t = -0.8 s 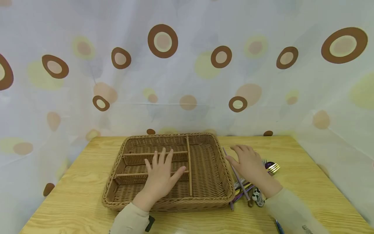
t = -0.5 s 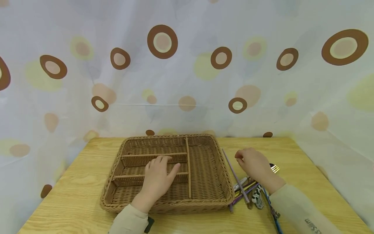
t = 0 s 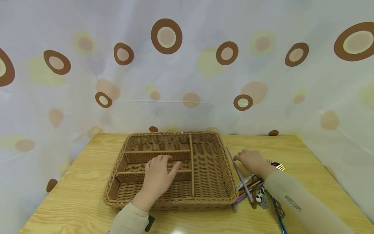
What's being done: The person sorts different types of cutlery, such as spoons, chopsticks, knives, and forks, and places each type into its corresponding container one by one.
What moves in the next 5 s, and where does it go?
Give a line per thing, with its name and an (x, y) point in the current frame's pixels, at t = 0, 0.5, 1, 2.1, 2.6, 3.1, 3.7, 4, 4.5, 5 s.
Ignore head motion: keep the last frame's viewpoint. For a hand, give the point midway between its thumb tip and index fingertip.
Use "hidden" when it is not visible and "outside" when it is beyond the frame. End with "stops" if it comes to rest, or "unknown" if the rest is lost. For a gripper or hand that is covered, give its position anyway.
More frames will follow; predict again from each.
lavender chopstick: (240, 175) (240, 176) (247, 172) (212, 166) (209, 167) (193, 151) (165, 143) (159, 143) (163, 147) (164, 149)
left hand: (181, 159) (180, 158) (182, 158) (194, 165) (195, 168) (174, 151) (148, 143) (144, 142) (146, 145) (149, 146)
right hand: (241, 160) (239, 167) (247, 163) (227, 165) (220, 167) (224, 157) (251, 164) (259, 167) (259, 170) (259, 171)

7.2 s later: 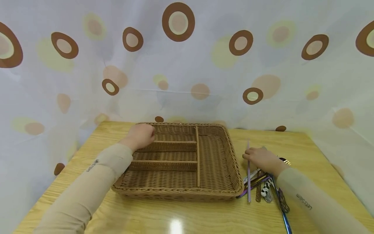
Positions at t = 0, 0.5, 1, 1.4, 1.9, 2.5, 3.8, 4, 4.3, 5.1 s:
lavender chopstick: (249, 171) (255, 165) (242, 163) (230, 158) (216, 153) (210, 151) (171, 134) (171, 138) hidden hidden
left hand: (157, 137) (165, 138) (172, 140) (183, 142) (196, 146) (197, 151) (157, 134) (154, 136) (156, 138) (168, 137)
right hand: (250, 160) (258, 153) (249, 151) (242, 150) (231, 151) (225, 150) (260, 153) (264, 155) (265, 155) (276, 176)

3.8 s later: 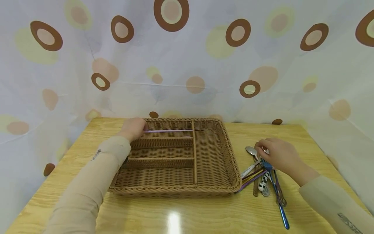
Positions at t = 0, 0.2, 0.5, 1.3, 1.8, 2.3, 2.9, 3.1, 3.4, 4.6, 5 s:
blue metal fork: (276, 193) (276, 193) (276, 193) (276, 193) (277, 191) (278, 193) hidden hidden hidden (238, 159) (218, 144)
left hand: (152, 131) (149, 133) (151, 135) (164, 134) (166, 135) (168, 136) (173, 138) (174, 138) (173, 138) (182, 141) (197, 150)
right hand: (258, 148) (262, 150) (263, 151) (274, 171) (274, 175) (275, 175) unknown

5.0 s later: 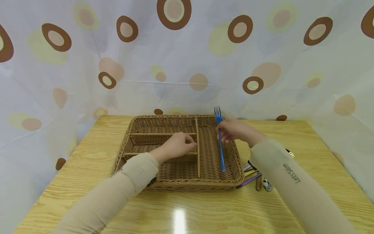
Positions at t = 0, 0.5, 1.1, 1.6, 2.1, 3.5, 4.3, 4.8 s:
blue metal fork: (220, 139) (212, 135) (211, 132) (203, 126) (174, 133) (164, 147) stops
left hand: (200, 146) (216, 156) (210, 153) (188, 135) (157, 136) (151, 147) (153, 142) (159, 133)
right hand: (220, 129) (214, 125) (216, 124) (228, 124) (246, 127) (261, 135) (262, 140) (275, 163)

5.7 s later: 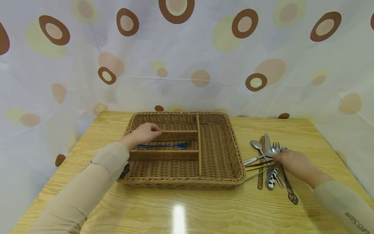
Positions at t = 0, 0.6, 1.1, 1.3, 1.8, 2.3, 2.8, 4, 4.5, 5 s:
iridescent rainbow fork: (266, 170) (269, 168) (270, 166) (269, 165) (251, 161) (228, 152) (222, 149) (177, 135) (165, 139) (166, 142)
left hand: (167, 132) (170, 132) (172, 132) (173, 132) (180, 134) (192, 139) (198, 148) (159, 136) (152, 139) (152, 141)
right hand: (277, 164) (280, 161) (281, 158) (280, 156) (266, 153) (246, 150) (237, 147) (251, 132) (254, 133) (256, 134)

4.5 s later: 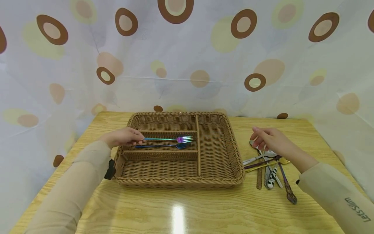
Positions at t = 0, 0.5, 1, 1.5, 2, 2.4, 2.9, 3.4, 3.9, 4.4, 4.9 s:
iridescent rainbow fork: (164, 139) (165, 142) (165, 146) (165, 147) (165, 147) (165, 147) (165, 147) (165, 147) (165, 147) (165, 147) hidden
gold fork: (267, 164) (267, 164) (267, 164) (267, 164) (267, 164) (267, 165) (267, 164) (269, 161) (267, 158) (263, 154) (225, 144)
left hand: (150, 140) (151, 141) (153, 141) (153, 143) (157, 141) (158, 143) (159, 143) (162, 141) (173, 137) (184, 138) (209, 149)
right hand: (253, 133) (255, 134) (258, 135) (264, 148) (275, 163) (277, 162) (277, 161) (280, 160) (273, 150) (267, 145) (233, 136)

